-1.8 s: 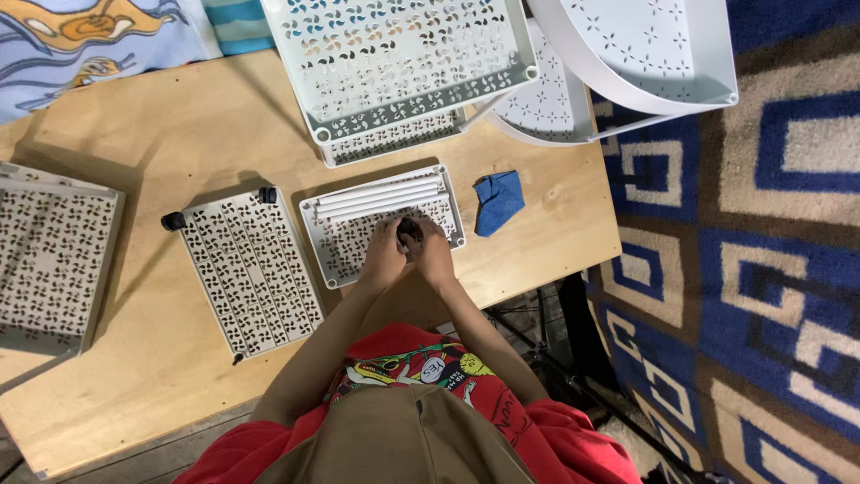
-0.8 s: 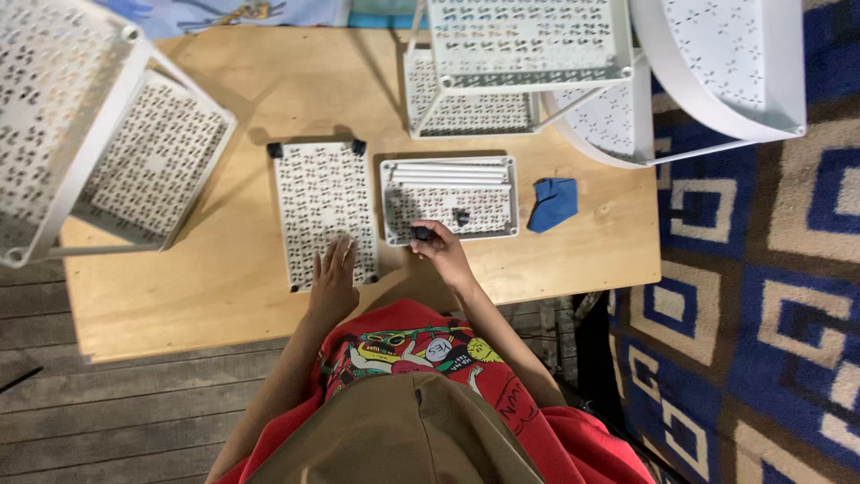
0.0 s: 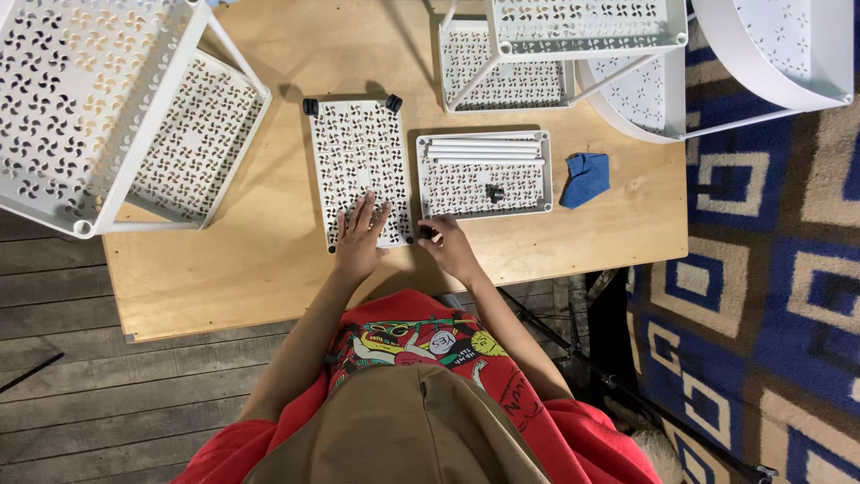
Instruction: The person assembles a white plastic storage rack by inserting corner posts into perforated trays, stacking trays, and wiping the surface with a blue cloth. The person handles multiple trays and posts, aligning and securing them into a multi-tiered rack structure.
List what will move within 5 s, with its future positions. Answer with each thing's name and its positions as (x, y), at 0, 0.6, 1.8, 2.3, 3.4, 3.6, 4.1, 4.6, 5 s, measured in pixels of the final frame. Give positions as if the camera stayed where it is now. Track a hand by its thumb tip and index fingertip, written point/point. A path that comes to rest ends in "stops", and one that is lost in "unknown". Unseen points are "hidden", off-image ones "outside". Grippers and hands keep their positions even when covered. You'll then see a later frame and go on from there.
black caster wheel: (427, 233) (413, 240) (412, 244) stops
black caster wheel: (494, 194) (494, 194) (494, 194) (494, 194) (493, 205) (493, 204) (500, 196) (446, 209) (389, 226)
left hand: (387, 252)/(388, 205) (384, 248)/(389, 203) (373, 242)/(392, 207) (388, 249)/(394, 207) (488, 211)/(489, 191) (490, 205)/(490, 189) (490, 197)/(498, 197) (421, 224)/(423, 213) (328, 254)/(341, 227)
right hand: (422, 243)/(420, 222) (418, 250)/(412, 232) (407, 254)/(417, 243) (411, 256)/(423, 233) (501, 212)/(498, 195) (497, 202)/(495, 193) (517, 196)/(505, 177) (449, 218)/(448, 206) (385, 237)/(383, 223)

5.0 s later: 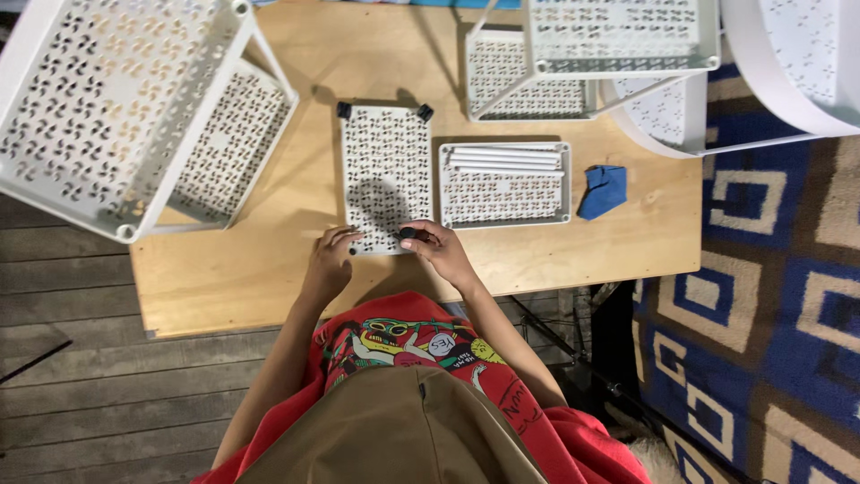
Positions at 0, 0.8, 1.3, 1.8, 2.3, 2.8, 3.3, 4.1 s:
black caster wheel: (408, 234) (356, 251) (348, 249) (346, 249) (344, 249) (365, 257) (381, 261) (417, 274)
left hand: (347, 260)/(361, 233) (353, 254)/(349, 249) (349, 255)/(349, 249) (350, 256)/(347, 244) (350, 253)/(349, 241) (363, 226)/(345, 199) (356, 229)/(351, 207) (409, 252)/(402, 217)
right hand: (405, 246)/(403, 231) (357, 262)/(357, 243) (352, 262)/(356, 244) (354, 262)/(355, 244) (353, 260)/(356, 248) (405, 228)/(426, 196) (408, 229)/(425, 200) (404, 210)/(416, 190)

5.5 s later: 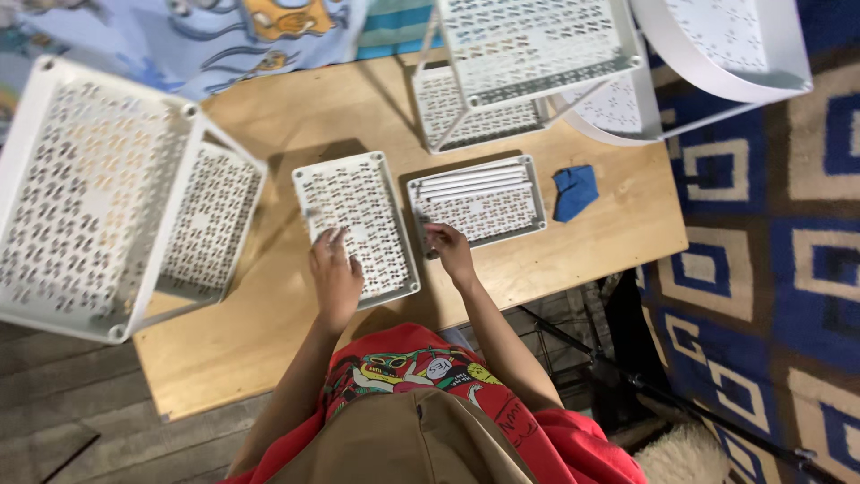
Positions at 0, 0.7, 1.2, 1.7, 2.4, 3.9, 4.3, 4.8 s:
white perforated tray with wheels: (356, 230) (367, 229) (367, 229) (367, 229) (357, 234) (356, 248) (354, 247) (350, 243)
white plastic post: (477, 192) (477, 192) (486, 203) (510, 207) (417, 184) (293, 176) (290, 179) (281, 178)
left hand: (354, 259)/(345, 231) (468, 220)/(472, 200) (464, 216)/(471, 207) (469, 225)/(478, 211) (324, 245)/(303, 221) (320, 254)/(302, 220) (320, 254)/(299, 219) (314, 251)/(296, 219)
right hand: (430, 236)/(427, 228) (493, 221)/(491, 212) (493, 210)/(489, 209) (495, 215)/(491, 212) (403, 195)/(397, 187) (290, 182)/(309, 181) (297, 190)/(298, 182) (362, 210)/(353, 180)

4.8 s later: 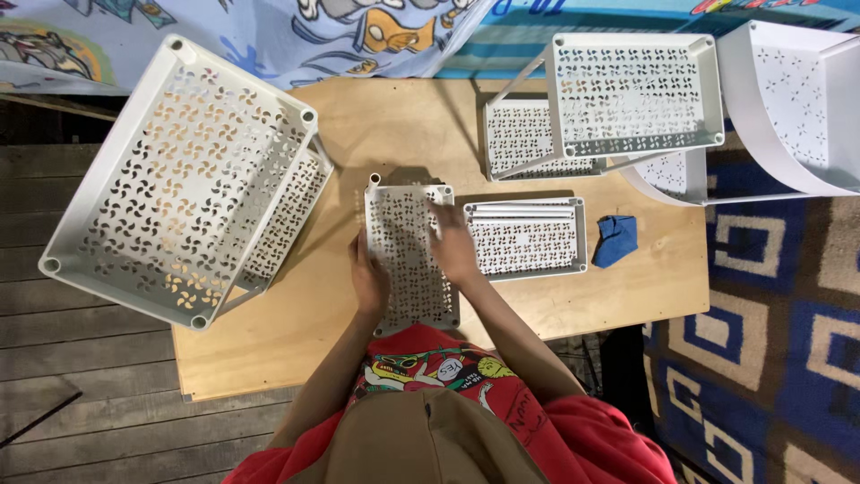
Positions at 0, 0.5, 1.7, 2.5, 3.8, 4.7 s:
white perforated tray with wheels: (411, 258) (412, 255) (431, 254) (431, 254) (416, 261) (417, 255)
white plastic post: (523, 214) (523, 214) (533, 218) (571, 245) (484, 174) (485, 181)
left hand: (372, 259)/(363, 225) (372, 257)/(354, 226) (509, 241)/(515, 224) (531, 253)/(538, 244) (449, 285)/(423, 234) (450, 280)/(426, 230)
right hand: (430, 228)/(428, 198) (457, 262)/(459, 243) (546, 261)/(540, 255) (551, 253)/(544, 241) (470, 185)/(472, 175) (462, 186)/(467, 184)

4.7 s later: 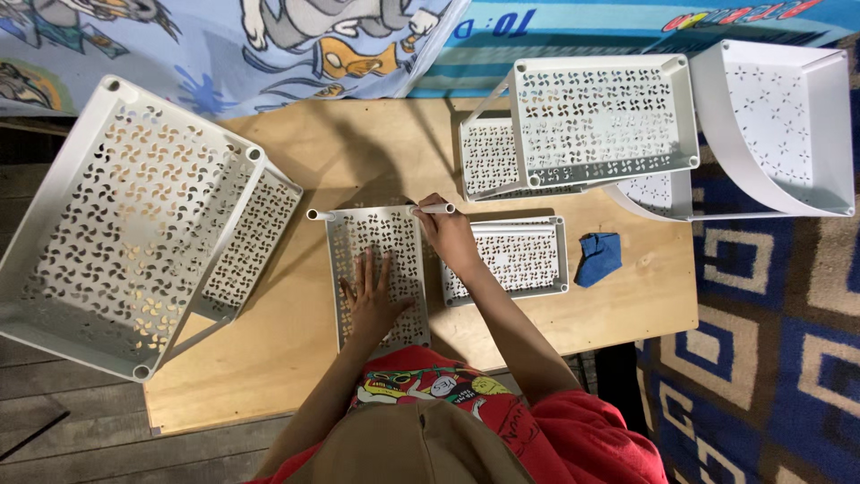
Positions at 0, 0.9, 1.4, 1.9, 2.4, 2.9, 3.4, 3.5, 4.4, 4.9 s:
white perforated tray with wheels: (378, 280) (377, 279) (379, 282) (379, 282) (379, 282) (379, 282) (379, 282) (379, 282) (374, 256) (378, 255)
white plastic post: (434, 208) (426, 201) (427, 190) stops
white plastic post: (512, 229) (512, 229) (512, 229) (512, 229) (504, 243) (534, 253) (533, 285) (523, 291) (453, 331) (449, 346)
left hand: (413, 304)/(387, 254) (415, 300)/(386, 250) (438, 279)/(445, 258) (493, 272)/(503, 248) (489, 257)/(495, 241) (513, 258)/(520, 250) (477, 311)/(478, 281) (453, 321)/(471, 309) (419, 327)/(417, 291) (418, 323)/(419, 289)
right hand: (416, 211)/(421, 210) (412, 223)/(428, 196) (493, 287)/(494, 275) (542, 266)/(545, 247) (538, 256)/(537, 238) (547, 256)/(554, 236) (519, 289)/(516, 281) (510, 292)/(508, 283) (444, 323)/(447, 315) (436, 335)/(441, 329)

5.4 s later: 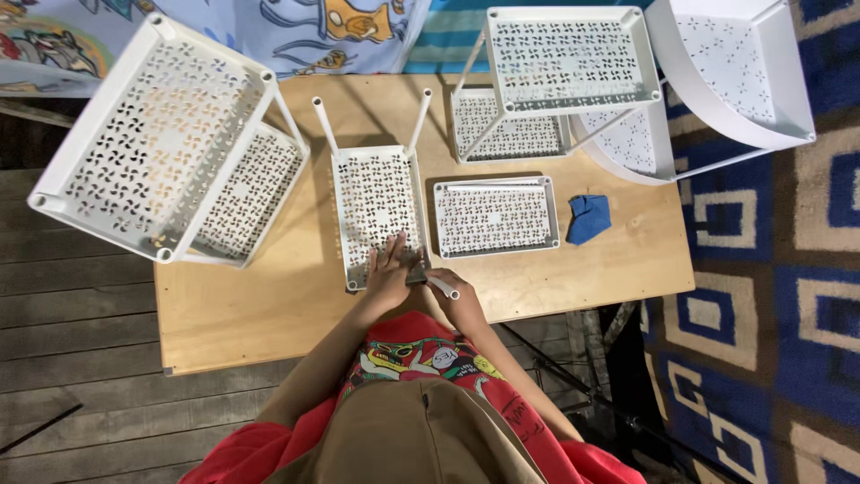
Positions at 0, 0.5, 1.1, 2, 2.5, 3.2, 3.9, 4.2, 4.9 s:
white plastic post: (492, 186) (492, 186) (492, 186) (492, 186) (492, 186) (495, 198) (481, 213) (501, 212) (554, 230)
left hand: (416, 278)/(422, 252) (408, 283)/(419, 248) (407, 282)/(419, 247) (412, 289)/(414, 247) (476, 296)/(474, 285) (494, 236)/(495, 205) (500, 236)/(493, 213) (519, 232)/(512, 219) (542, 264)/(540, 248)
right hand: (431, 286)/(428, 278) (428, 279)/(427, 271) (423, 279)/(423, 267) (428, 283)/(428, 271) (504, 269)/(503, 259) (541, 217)/(538, 200) (527, 226)/(519, 209) (531, 236)/(527, 223) (539, 267)/(538, 252)

